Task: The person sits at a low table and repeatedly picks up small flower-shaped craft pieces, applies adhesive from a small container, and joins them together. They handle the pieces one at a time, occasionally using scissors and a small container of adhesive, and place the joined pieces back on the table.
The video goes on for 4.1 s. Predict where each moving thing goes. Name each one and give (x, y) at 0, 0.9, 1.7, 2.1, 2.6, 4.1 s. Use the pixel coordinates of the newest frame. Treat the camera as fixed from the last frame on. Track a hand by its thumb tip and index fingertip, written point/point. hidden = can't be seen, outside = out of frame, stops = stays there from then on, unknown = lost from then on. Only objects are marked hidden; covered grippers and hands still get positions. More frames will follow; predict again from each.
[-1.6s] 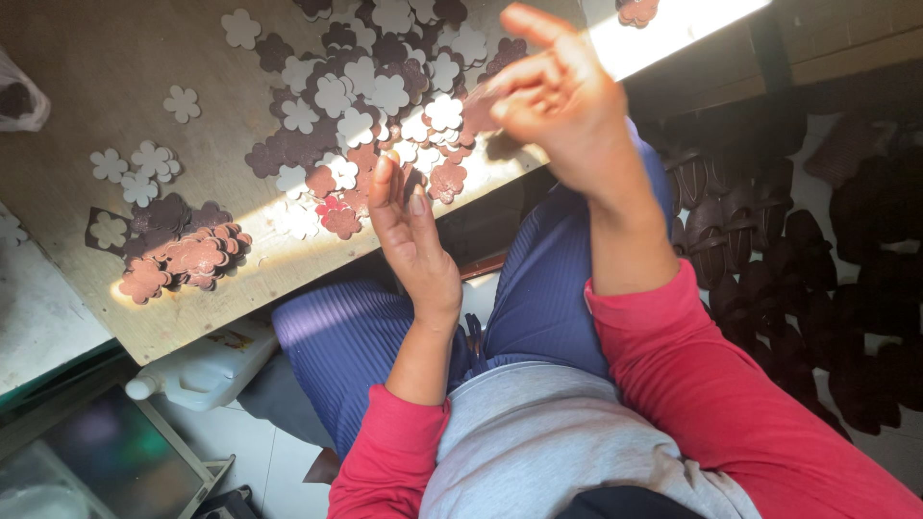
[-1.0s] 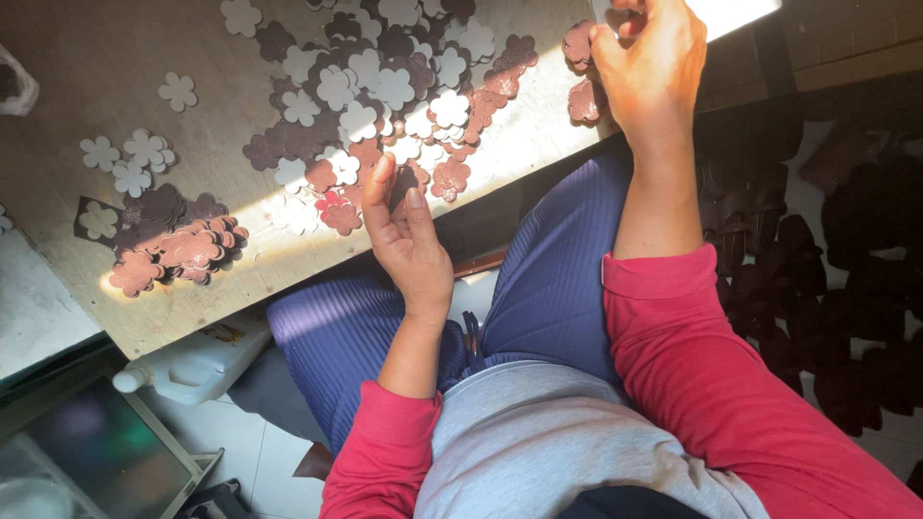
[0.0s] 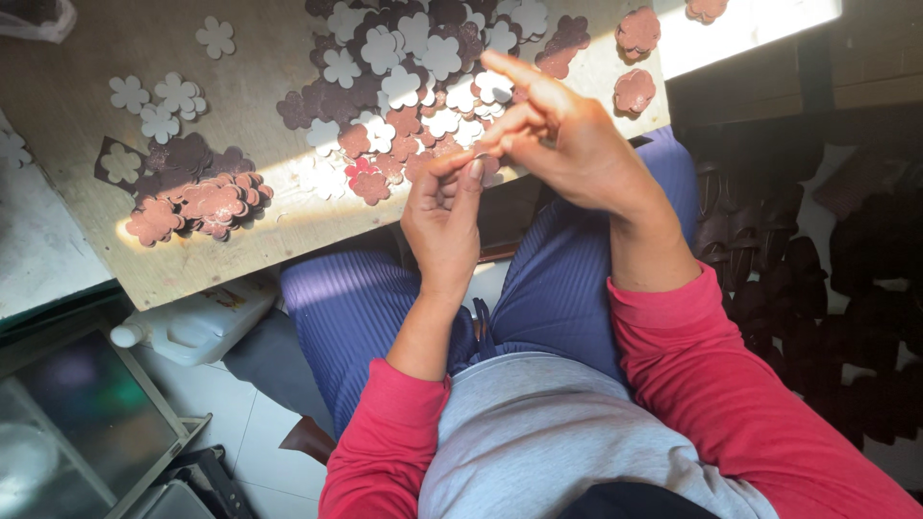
stack of brown flower cutouts: (450, 161) (293, 185) (409, 165) (419, 160) (413, 169) (435, 168)
left hand: (478, 165)/(472, 152) (285, 190)/(274, 176) (431, 168)/(422, 150) (408, 167)/(399, 151) (402, 171)/(392, 147) (419, 170)/(417, 140)
right hand: (509, 140)/(500, 49) (566, 62)/(572, 30) (455, 146)/(451, 78) (464, 131)/(464, 58) (461, 130)/(467, 46) (485, 134)/(491, 55)

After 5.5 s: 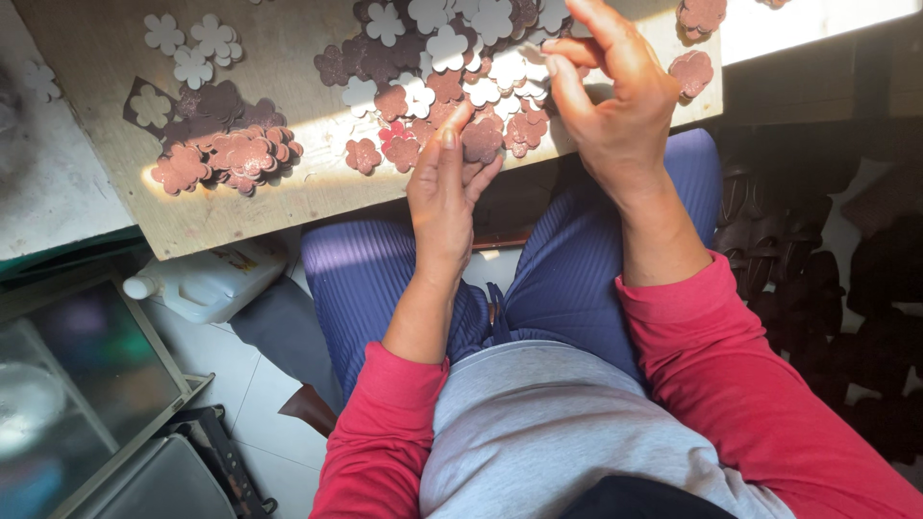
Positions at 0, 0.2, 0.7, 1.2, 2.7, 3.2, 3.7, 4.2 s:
right hand: (556, 63)/(575, 9) (493, 130)/(495, 64) (519, 86)/outside (515, 90)/(532, 4) (519, 96)/(519, 16) (506, 110)/(526, 16) (489, 154)/(475, 64) (542, 95)/(558, 1)

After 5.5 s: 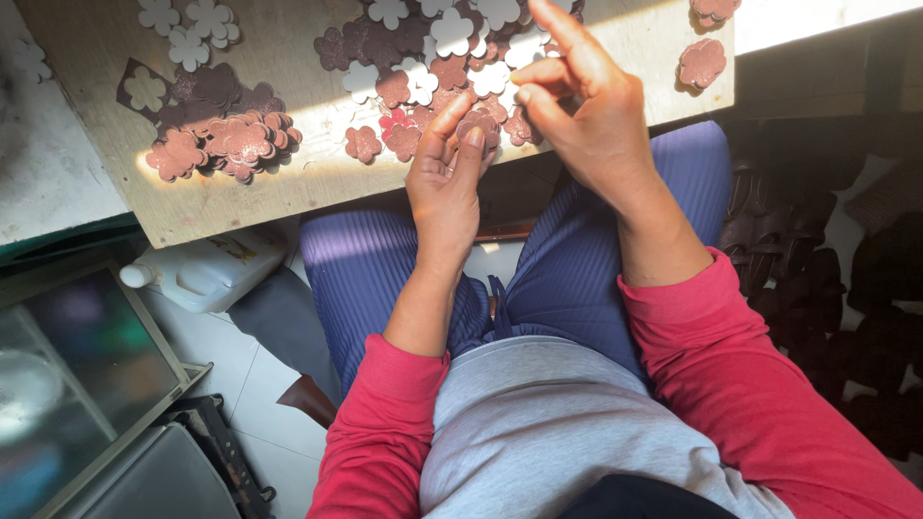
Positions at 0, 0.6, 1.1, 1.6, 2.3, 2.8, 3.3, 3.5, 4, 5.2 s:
stack of brown flower cutouts: (477, 131) (481, 132) (483, 134) (485, 133) (488, 131) (483, 129) (496, 111) (508, 111) outside outside
left hand: (476, 133)/(467, 96) (471, 130)/(470, 97) (452, 132)/(466, 100) (476, 135)/(470, 101) (446, 126)/(469, 94) (473, 126)/(464, 88) (487, 132)/(471, 93) (492, 135)/(476, 98) (512, 100)/(482, 49) (523, 99)/(494, 48)
right hand: (527, 94)/(542, 7) (571, 59)/outside (502, 122)/(527, 22) (564, 101)/(583, 1) (529, 106)/(553, 26) (514, 142)/(516, 34) (507, 134)/(532, 11) (526, 123)/outside outside outside

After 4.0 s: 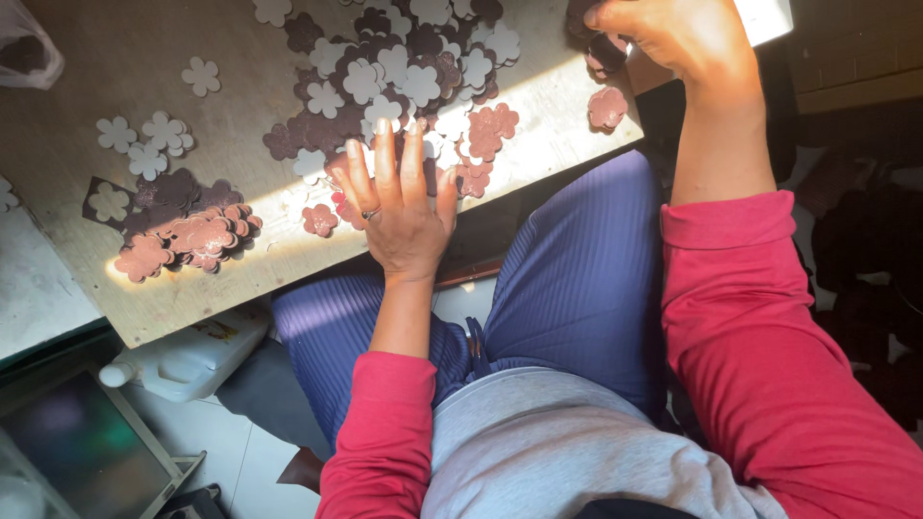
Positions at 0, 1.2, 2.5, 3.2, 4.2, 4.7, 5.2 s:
left hand: (453, 168)/(418, 132) (463, 166)/(428, 129) (459, 169)/(452, 143) (452, 166)/(439, 139) stops
right hand: (600, 6)/(603, 18) outside/(613, 2) (511, 127)/(503, 55) (493, 166)/(469, 100) (478, 159)/(482, 77) (487, 143)/(494, 56) (509, 111)/(545, 32)

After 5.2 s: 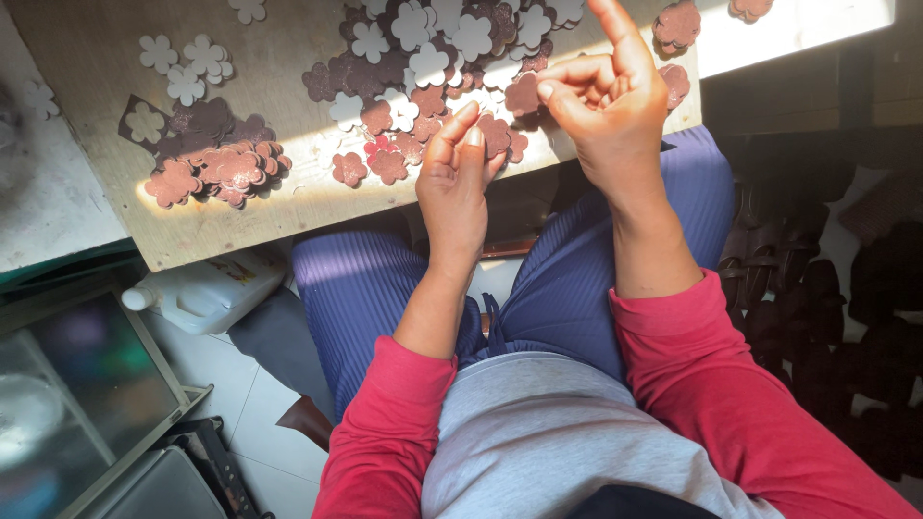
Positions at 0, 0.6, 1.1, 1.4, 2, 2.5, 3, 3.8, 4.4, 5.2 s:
stack of brown flower cutouts: (492, 136) (458, 131) (480, 133) (478, 133) (479, 131) (482, 135) (477, 135) (480, 138) (475, 135) (472, 131)
brown flower cutout: (525, 94) (527, 102) (523, 101) (510, 114) hidden hidden hidden hidden hidden hidden
left hand: (473, 135)/(474, 108) (451, 131)/(442, 103) (470, 136)/(463, 105) (449, 134)/(463, 104) (468, 131)/(461, 102) (470, 137)/(463, 107) (467, 134)/(465, 103) (468, 139)/(465, 109) (448, 132)/(461, 102) (455, 132)/(453, 106)
right hand: (546, 82)/outside (570, 68)/(583, 55) (540, 109)/(549, 94) (522, 118)/(529, 86) (527, 92)/(538, 76) (535, 97)/(540, 82) (526, 111)/(529, 93) (518, 104)/(527, 52) (490, 140)/(483, 97) (517, 111)/(534, 36)

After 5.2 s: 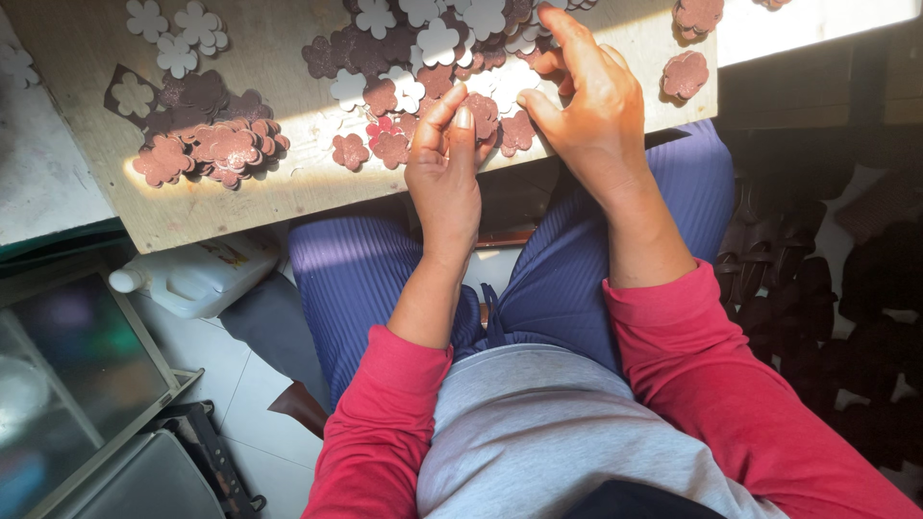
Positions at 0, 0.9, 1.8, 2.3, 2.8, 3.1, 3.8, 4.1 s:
stack of brown flower cutouts: (480, 117) (481, 112) (488, 121) (480, 121) (460, 128) (452, 127) (433, 124) (437, 127)
left hand: (463, 117)/(462, 89) (471, 118)/(459, 82) (467, 119)/(468, 87) (476, 129)/(462, 91) (451, 132)/(446, 93) (471, 135)/(459, 95) (419, 123)/(422, 91) (424, 127)/(425, 98)
right hand: (527, 97)/(550, 18) (490, 149)/(508, 35) (504, 122)/(521, 18) (504, 108)/(521, 25) (497, 91)/(511, 21) (362, 115)/(343, 34) (503, 49)/outside (521, 79)/outside

